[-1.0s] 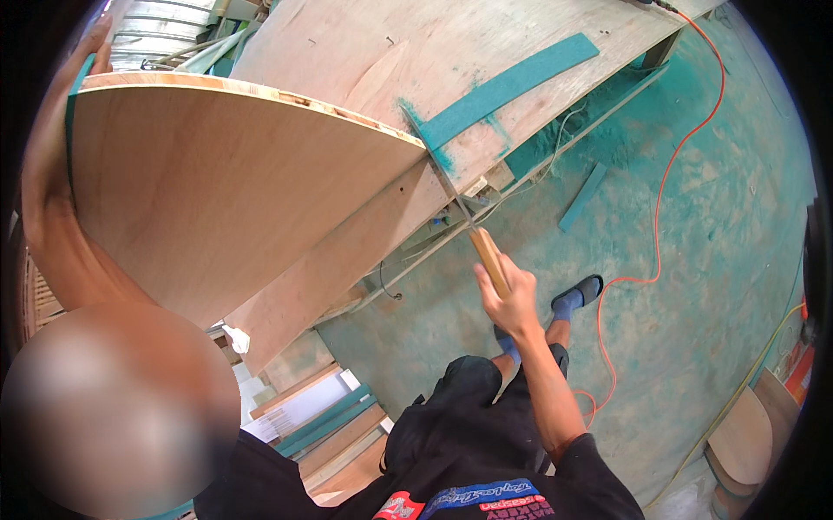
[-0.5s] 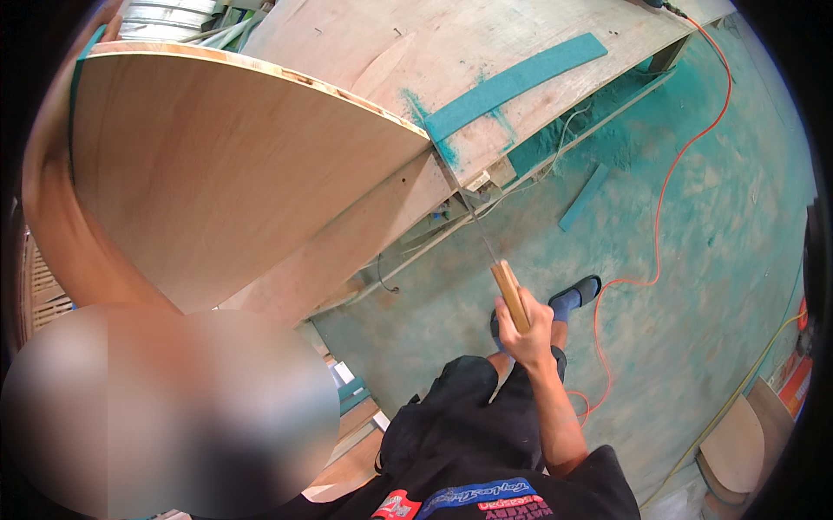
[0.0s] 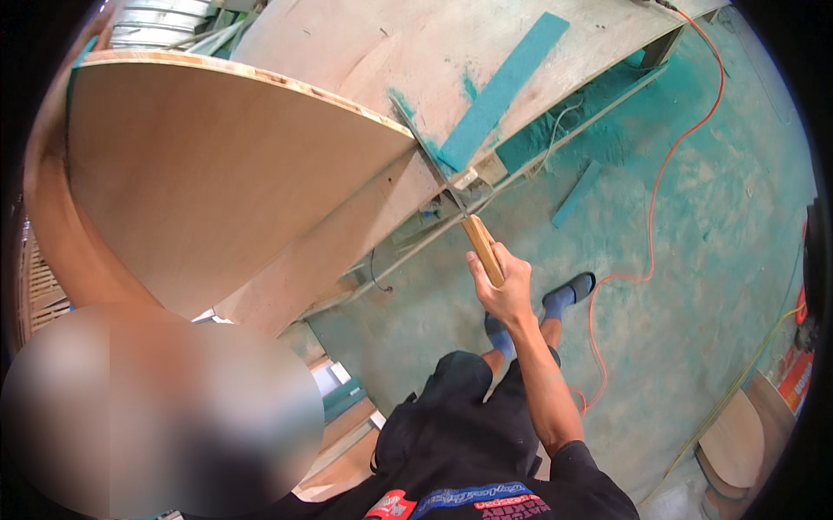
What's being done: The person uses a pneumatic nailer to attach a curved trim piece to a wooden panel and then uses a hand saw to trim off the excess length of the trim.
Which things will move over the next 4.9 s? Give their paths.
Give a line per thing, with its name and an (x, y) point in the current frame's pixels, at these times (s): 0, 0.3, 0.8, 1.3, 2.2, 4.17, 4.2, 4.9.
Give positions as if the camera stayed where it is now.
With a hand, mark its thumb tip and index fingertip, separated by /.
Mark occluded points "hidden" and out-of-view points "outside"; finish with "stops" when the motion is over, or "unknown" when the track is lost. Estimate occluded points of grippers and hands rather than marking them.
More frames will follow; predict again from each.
curved wooden panel with teal trim: (215, 152) (216, 148) (175, 142) (109, 126) (91, 109) (96, 180) (93, 183) (52, 234)
hand saw with wooden handle: (452, 192) (547, 117) outside outside outside stops
short teal trim strip: (502, 90) (502, 90) (502, 90) (502, 90) (528, 56) (552, 65) (551, 66) (399, 72)
right hand: (479, 262)/(488, 264) (552, 213)/(558, 224) (587, 65)/(591, 53) (600, 47)/(605, 38) (520, 54)/(514, 54) (577, 111)/(557, 75) (577, 112)/(557, 76) (464, 121)/(436, 62)

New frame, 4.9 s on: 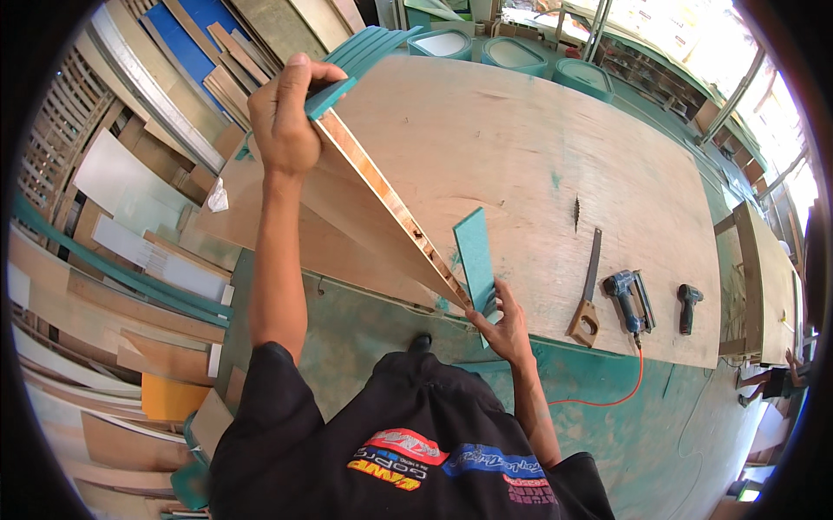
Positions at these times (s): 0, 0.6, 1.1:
curved wooden panel with teal trim: (364, 208) (310, 287) (316, 321)
short teal trim strip: (478, 273) (485, 305) (445, 332)
left hand: (291, 61)/(336, 79) (171, 346)/(187, 310) (255, 401)/(254, 391)
right hand: (473, 311)/(492, 280) (470, 301)/(468, 298) (440, 336)/(444, 324)

